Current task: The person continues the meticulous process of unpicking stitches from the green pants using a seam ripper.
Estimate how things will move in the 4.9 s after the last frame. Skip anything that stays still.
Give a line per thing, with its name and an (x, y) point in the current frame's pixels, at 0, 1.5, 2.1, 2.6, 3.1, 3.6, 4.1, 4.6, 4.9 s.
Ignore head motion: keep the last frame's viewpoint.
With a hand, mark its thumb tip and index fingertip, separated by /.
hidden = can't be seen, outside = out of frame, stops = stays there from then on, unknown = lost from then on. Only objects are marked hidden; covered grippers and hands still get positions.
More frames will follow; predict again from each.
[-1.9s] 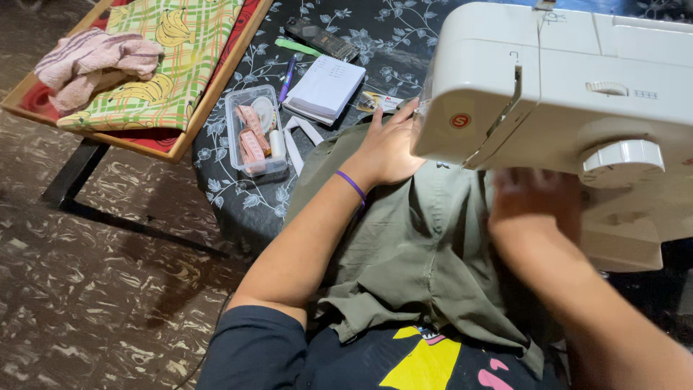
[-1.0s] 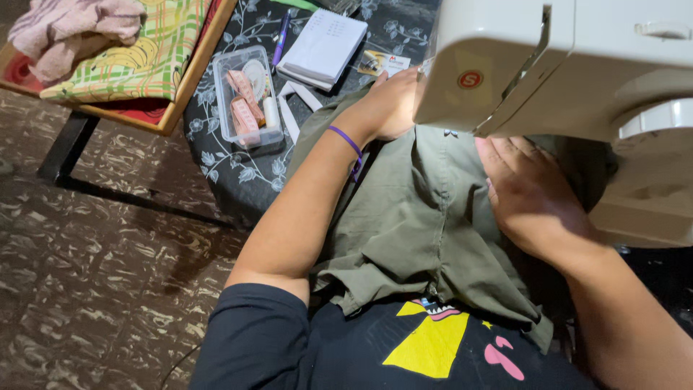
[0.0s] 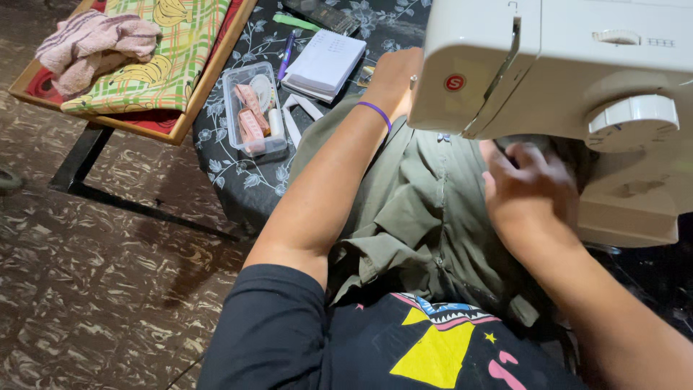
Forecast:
olive green pants: (429, 211) (434, 196) (429, 193) (428, 192) (429, 193) (431, 196) (428, 194) stops
left hand: (410, 88)/(413, 82) (442, 163)/(434, 133) (436, 160)/(430, 135) (436, 162)/(428, 130) (434, 165)/(428, 128) (424, 149)/(423, 135) (426, 139)/(423, 135) stops
right hand: (492, 178)/(487, 145) (462, 173)/(472, 160) (488, 146)/(500, 131) (498, 139)/(501, 112) (474, 165)/(483, 166) (468, 178)/(464, 156) (508, 130)/(506, 120) (509, 141)/(507, 129) (506, 127)/(503, 111)

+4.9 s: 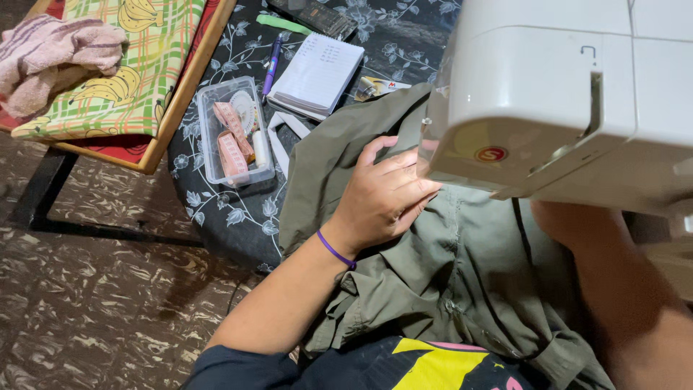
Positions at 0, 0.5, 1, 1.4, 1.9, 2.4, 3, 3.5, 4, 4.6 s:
left hand: (435, 188)/(438, 188) (435, 194)/(435, 187) (434, 194)/(426, 188) (432, 192)/(425, 187) (434, 191)/(424, 191) (436, 177)/(433, 180) (443, 177)/(447, 157) (445, 177)/(435, 170) stops
right hand: (531, 156)/(526, 136) (516, 186)/(513, 158) (489, 199)/(501, 155) (485, 200)/(499, 157) (484, 203)/(496, 159) (477, 208)/(499, 172) (460, 272)/(481, 202) (459, 272)/(493, 216) (460, 272)/(489, 216) (461, 271)/(484, 200)

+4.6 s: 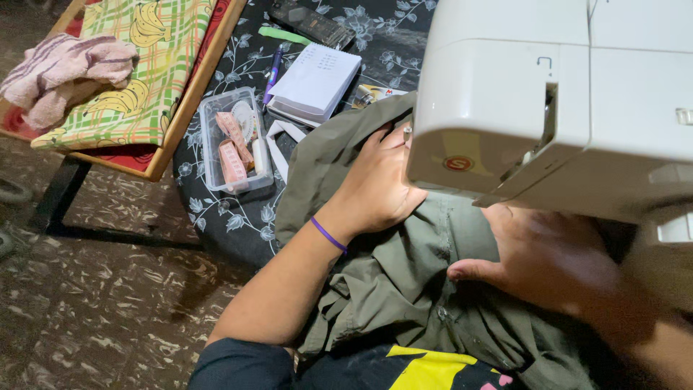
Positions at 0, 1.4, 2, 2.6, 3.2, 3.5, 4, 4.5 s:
olive green pants: (431, 242) (431, 234) (431, 234) (431, 234) (433, 233) (433, 237) (437, 247) (441, 263)
left hand: (432, 178)/(427, 172) (437, 173)/(435, 164) (438, 170)/(435, 165) (435, 170)/(430, 166) (442, 170)/(439, 162) (437, 166)/(447, 144) (449, 355)/(469, 321) (354, 292)/(369, 281)
right hand: (452, 274)/(476, 203) (452, 268)/(483, 215) (452, 265)/(482, 208) (453, 262)/(488, 220) (452, 263)/(481, 210) (453, 259)/(490, 224) (531, 281)/(519, 231) (585, 296)/(546, 242)

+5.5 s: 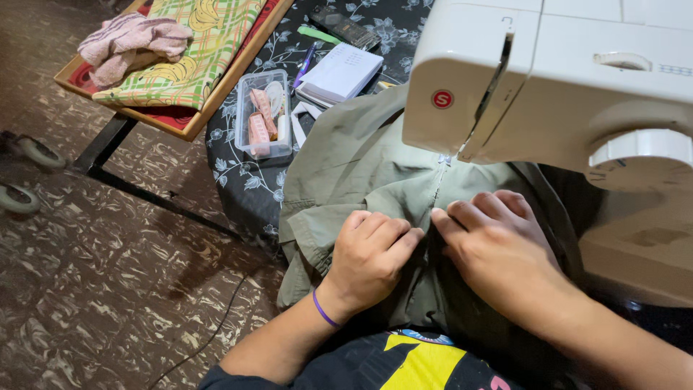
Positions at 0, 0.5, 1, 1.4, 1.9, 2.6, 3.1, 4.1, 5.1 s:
olive green pants: (424, 211) (419, 207) (424, 207) (422, 205) (432, 214) (429, 224) (424, 217) (412, 200) (411, 196)
small thread snips with yellow handle: hidden hidden hidden hidden hidden hidden hidden (453, 221) (439, 209)
left hand: (412, 238)/(421, 232) (400, 234)/(409, 228) (429, 228)/(421, 218) (408, 226)/(418, 223) (418, 224)/(418, 222) (413, 222)/(415, 223) (411, 218)/(410, 221) (405, 219)/(411, 219) (405, 218)/(413, 215)
right hand: (441, 240)/(434, 213) (429, 246)/(462, 230) (441, 254)/(465, 238) (447, 247)/(464, 231) (496, 262)/(558, 284) (563, 243)/(575, 206) (567, 278)/(581, 254) (463, 231)/(454, 219) (448, 226)/(442, 197)

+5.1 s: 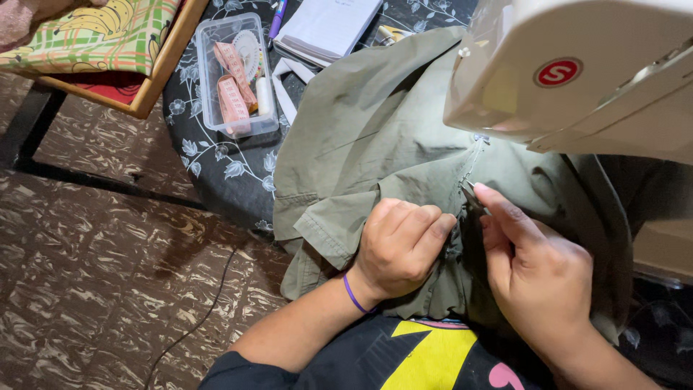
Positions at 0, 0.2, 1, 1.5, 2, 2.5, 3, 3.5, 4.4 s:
olive green pants: (449, 195) (451, 197) (453, 199) (488, 198) (488, 209) (483, 194) (479, 184) (476, 189) (482, 186)
small thread snips with yellow handle: (476, 204) (486, 199) (485, 198) (520, 222) (523, 248) (485, 214) (480, 212) (488, 221) (506, 243)
left hand: (444, 227)/(450, 219) (444, 227)/(451, 219) (444, 228)/(452, 218) (477, 188)/(463, 196) (468, 195)/(460, 200) (474, 201)/(461, 206) (471, 201)/(460, 206) (465, 204)/(461, 215) (486, 189)/(465, 176)
right hand: (488, 224)/(482, 190) (497, 221)/(494, 187) (496, 217)/(495, 190) (529, 240)/(536, 217) (507, 238)/(519, 212) (486, 227)/(492, 196) (477, 224)/(486, 194) (482, 223)/(495, 210) (499, 236)/(520, 226)

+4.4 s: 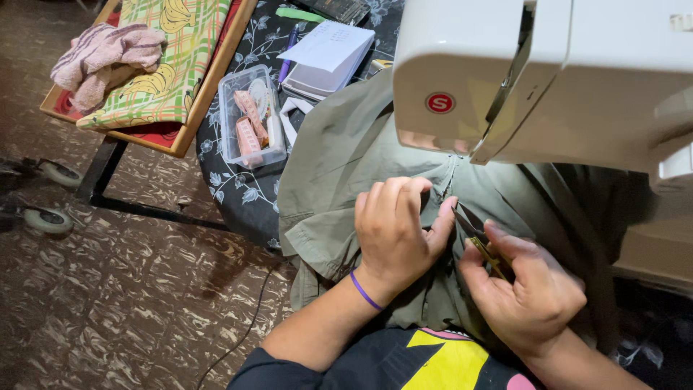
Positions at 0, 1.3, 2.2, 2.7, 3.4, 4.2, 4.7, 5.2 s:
olive green pants: (444, 195) (438, 195) (431, 195) stops
small thread snips with yellow handle: (483, 248) (462, 225) (456, 218) (455, 218) (450, 211) (454, 221) (453, 218) (448, 212)
left hand: (450, 197)/(427, 187) (427, 192)/(432, 201) (421, 190)/(428, 199) (421, 190)/(426, 197) (423, 192)/(428, 199) (418, 190)/(422, 197) (417, 190)/(422, 197) (425, 197)/(428, 201)
right hand: (476, 242)/(494, 232) (459, 230)/(471, 212) (454, 224)/(469, 207) (452, 222)/(468, 208) (447, 219)/(463, 204) (450, 225)/(465, 211) (449, 225)/(464, 209) (444, 221)/(458, 205)

